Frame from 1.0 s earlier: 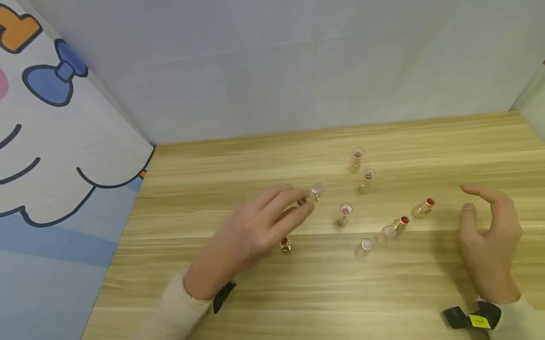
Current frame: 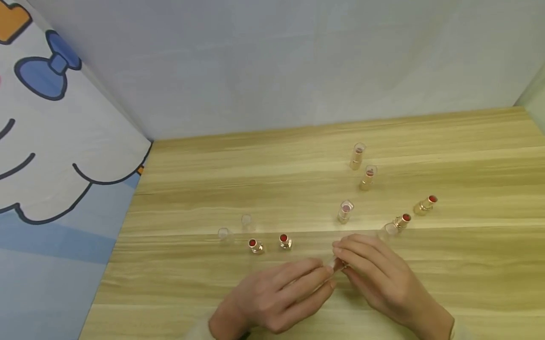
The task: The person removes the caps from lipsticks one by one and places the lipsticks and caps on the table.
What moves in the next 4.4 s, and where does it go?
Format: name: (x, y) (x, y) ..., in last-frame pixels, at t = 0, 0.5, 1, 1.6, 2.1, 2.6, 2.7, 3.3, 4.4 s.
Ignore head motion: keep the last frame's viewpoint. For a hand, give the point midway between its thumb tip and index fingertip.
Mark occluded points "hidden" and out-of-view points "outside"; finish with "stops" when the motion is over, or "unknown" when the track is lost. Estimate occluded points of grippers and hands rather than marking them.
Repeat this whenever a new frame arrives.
red lipstick in gold tube: (340, 265) (340, 268) (338, 267) (339, 270) (337, 265) (438, 222) (451, 218) (449, 219) (447, 221)
clear lipstick cap: (328, 256) (328, 262) (328, 268) (329, 270) (318, 269) (325, 261) (325, 261) (325, 259) (317, 252)
left hand: (322, 279) (321, 270) (320, 270) (318, 274) (310, 271) (308, 264) (309, 264) (309, 261) (300, 250)
right hand: (333, 253) (330, 260) (330, 261) (329, 261) (337, 256) (418, 214) (429, 213) (428, 220) (425, 219)

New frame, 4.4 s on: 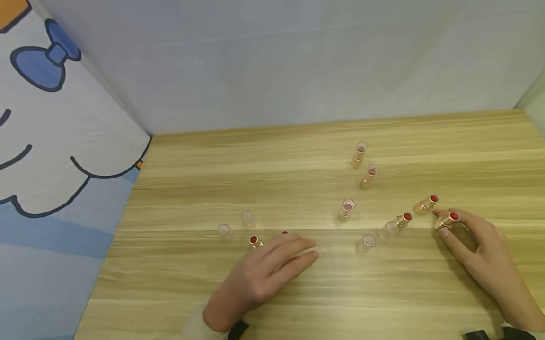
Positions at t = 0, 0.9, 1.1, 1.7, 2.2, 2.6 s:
clear lipstick cap: (320, 250) (259, 200) (241, 187) (236, 189) (232, 191) (229, 192)
left hand: (303, 248) (258, 198) (242, 187) (234, 191) stops
right hand: (425, 218) (426, 218) (426, 218) (426, 218) (427, 218) (441, 209)

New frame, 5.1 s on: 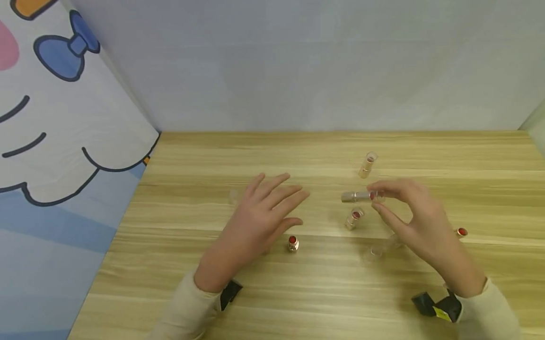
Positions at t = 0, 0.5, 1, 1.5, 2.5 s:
red lipstick in gold tube: (356, 196) (331, 221) (327, 226) (334, 248) (301, 215)
clear lipstick cap: (376, 195) (348, 222) (346, 230) (350, 258) (352, 247)
left hand: (300, 205) (317, 220) (316, 219) (320, 228) (293, 203)
right hand: (360, 196) (337, 220) (334, 229) (330, 245) (341, 248)

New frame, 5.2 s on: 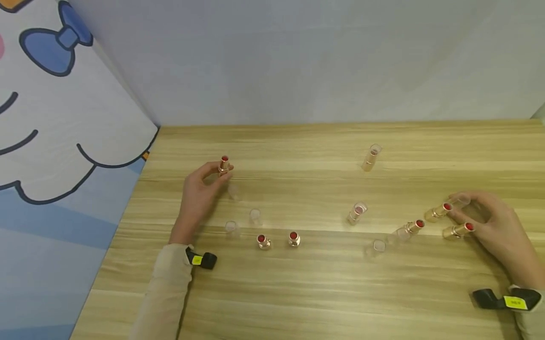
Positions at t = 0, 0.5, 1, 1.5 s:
red lipstick in gold tube: (224, 165) (227, 174) (230, 176) (222, 177)

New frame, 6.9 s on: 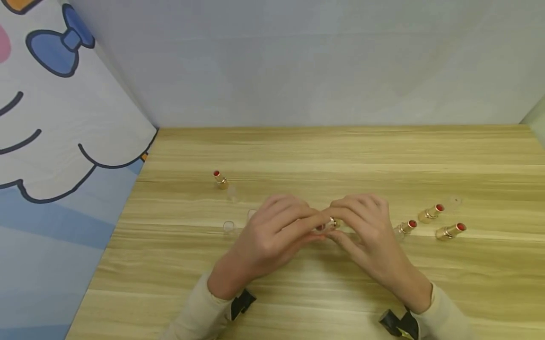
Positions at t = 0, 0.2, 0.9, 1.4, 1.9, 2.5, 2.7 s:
red lipstick in gold tube: (329, 224) (328, 225) (325, 225) (326, 224) (320, 228) stops
clear lipstick cap: (318, 227) (316, 227) (310, 225) (302, 217) (256, 188) (216, 197) (209, 206)
left hand: (321, 224) (318, 225) (312, 226) (301, 216) (250, 187) (217, 197) (215, 204)
right hand: (318, 223) (316, 224) (314, 225) (314, 228) (309, 229) stops

